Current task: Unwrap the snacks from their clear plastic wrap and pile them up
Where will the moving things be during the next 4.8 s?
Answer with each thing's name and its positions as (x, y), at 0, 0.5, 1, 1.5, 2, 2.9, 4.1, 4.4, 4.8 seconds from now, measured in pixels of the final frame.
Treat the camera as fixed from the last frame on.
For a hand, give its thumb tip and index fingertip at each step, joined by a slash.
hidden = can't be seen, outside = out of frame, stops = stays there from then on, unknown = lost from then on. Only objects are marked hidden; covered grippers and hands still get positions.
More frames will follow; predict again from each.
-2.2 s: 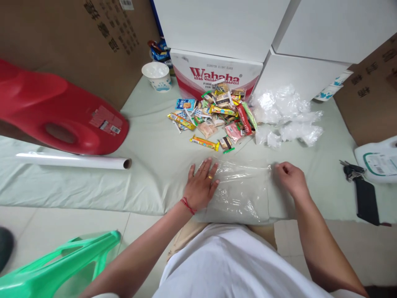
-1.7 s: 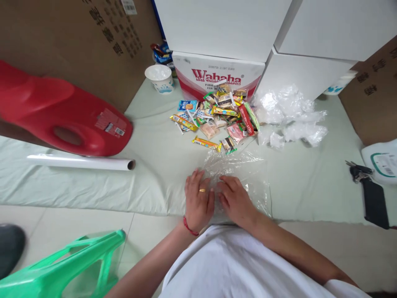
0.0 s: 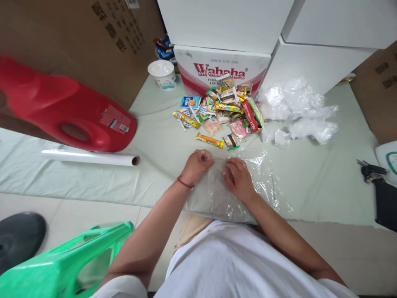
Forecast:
clear plastic wrap sheet: (241, 185) (240, 185) (239, 185) (240, 184) (241, 184) (246, 183) (238, 181) (231, 186) (224, 180)
left hand: (215, 162)/(209, 163) (214, 166)/(204, 162) (214, 165)/(204, 164) (207, 160)/(200, 158) (215, 167)/(213, 167) (225, 170)/(224, 171) (196, 176)/(194, 179) (200, 180)/(203, 182) (212, 170)/(214, 163)
right hand: (225, 172)/(222, 166) (224, 173)/(221, 166) (224, 173)/(221, 167) (225, 172)/(221, 169) (225, 173)/(220, 167) (225, 175)/(220, 162) (220, 173)/(216, 162) (208, 189)/(199, 181) (219, 214)/(208, 203)

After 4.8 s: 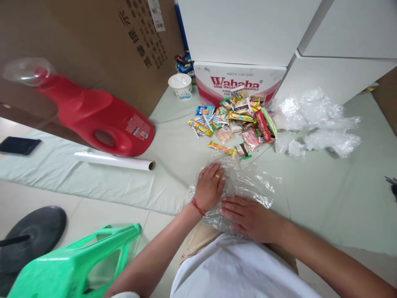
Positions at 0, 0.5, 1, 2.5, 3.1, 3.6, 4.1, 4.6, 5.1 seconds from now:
clear plastic wrap sheet: (236, 190) (242, 197) (240, 201) stops
bunch of red and green snack bars: (265, 125) (265, 125) (264, 116) hidden (251, 115) (249, 107) (252, 110) (228, 192) (224, 185)
left hand: (223, 178)/(225, 171) (217, 183)/(218, 172) (213, 189)/(213, 174) (212, 189)/(212, 175) (210, 189)/(213, 174) (213, 189)/(213, 174) (213, 189)/(214, 174) (210, 188)/(213, 175) (212, 192)/(214, 175)
right hand: (230, 226)/(219, 213) (270, 170)/(266, 159) (263, 129)/(271, 124) (240, 146)/(233, 140) (254, 123)/(255, 119) (251, 119)/(254, 114) (250, 122)/(255, 117) (232, 200)/(233, 193) (229, 191)/(228, 178)

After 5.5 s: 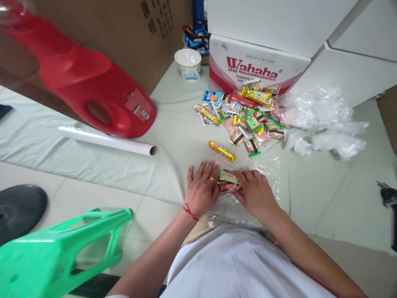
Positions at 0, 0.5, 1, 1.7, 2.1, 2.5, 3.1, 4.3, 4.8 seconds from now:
clear plastic wrap sheet: (242, 197) (242, 197) (242, 197) (242, 197) (242, 197) (242, 197) (242, 197) (235, 183) (234, 183)
bunch of red and green snack bars: (228, 181) (240, 180) (238, 179) (245, 177) (282, 170) (228, 186) (229, 189) (240, 189) (240, 189)
right hand: (235, 191)/(234, 173) (250, 188)/(246, 179) (242, 185)/(241, 174) (248, 184)/(248, 180) (274, 179)/(273, 172) (234, 194)/(233, 182) (229, 201)/(229, 179) (266, 187)/(262, 189) (270, 183)/(266, 176)

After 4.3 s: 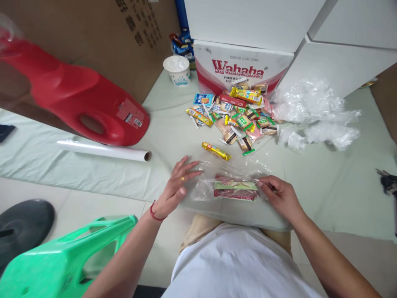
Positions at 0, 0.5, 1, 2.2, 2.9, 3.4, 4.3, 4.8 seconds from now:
clear plastic wrap sheet: (230, 182) (230, 180) (231, 180) (226, 190) (237, 188) (238, 188) (239, 188) (244, 192)
left hand: (190, 190)/(203, 172) (196, 172)/(196, 172) (232, 197)/(243, 185) unknown
right hand: (259, 183)/(257, 185) (265, 179)/(261, 173) (246, 163)/(245, 154) (237, 211)/(234, 211) (245, 198)/(239, 199) (256, 188)/(258, 190) (266, 197)/(260, 188) (287, 205)/(282, 203)

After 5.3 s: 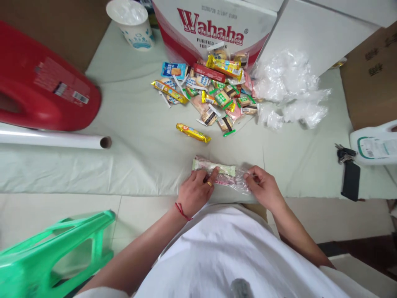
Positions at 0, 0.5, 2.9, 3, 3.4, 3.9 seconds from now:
clear plastic wrap sheet: (222, 175) (211, 168) (330, 109) (328, 104) (330, 74) (330, 74)
bunch of red and green snack bars: (215, 173) (211, 168) (330, 109) (328, 104) (330, 74) (330, 74)
right hand: (243, 175)/(246, 181) (215, 173)/(213, 170) (324, 105)/(326, 108) (326, 98)/(326, 101) unknown

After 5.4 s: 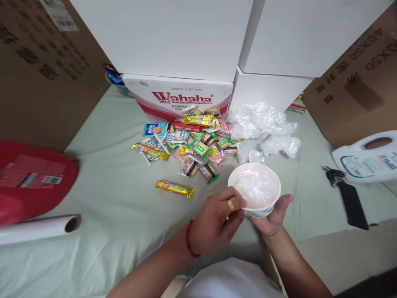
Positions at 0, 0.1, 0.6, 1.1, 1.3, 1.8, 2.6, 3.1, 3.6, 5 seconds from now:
white paper cup with blue print: (254, 190) (262, 189) (272, 121) (313, 127) (294, 170) (289, 189) (269, 197) (291, 189) hidden (287, 92)
crumpled clear plastic wad: (254, 186) (262, 184) (263, 164) (264, 146) (244, 155) stops
left hand: (245, 213)/(251, 217) (249, 207)/(255, 203) (236, 182)/(240, 181) (236, 180)/(239, 181) (237, 183)/(239, 181) (255, 201)/(259, 198) (243, 184)/(250, 188) (243, 184)/(248, 189) (243, 185)/(248, 189) (134, 104)/(126, 93)
right hand: (286, 194)/(248, 177) (296, 191)/(263, 173) (264, 122)/(280, 98) (342, 120)/(320, 109) (318, 165)/(296, 155) (307, 192)/(305, 187) (293, 226)/(269, 208) (308, 195)/(303, 188) unknown

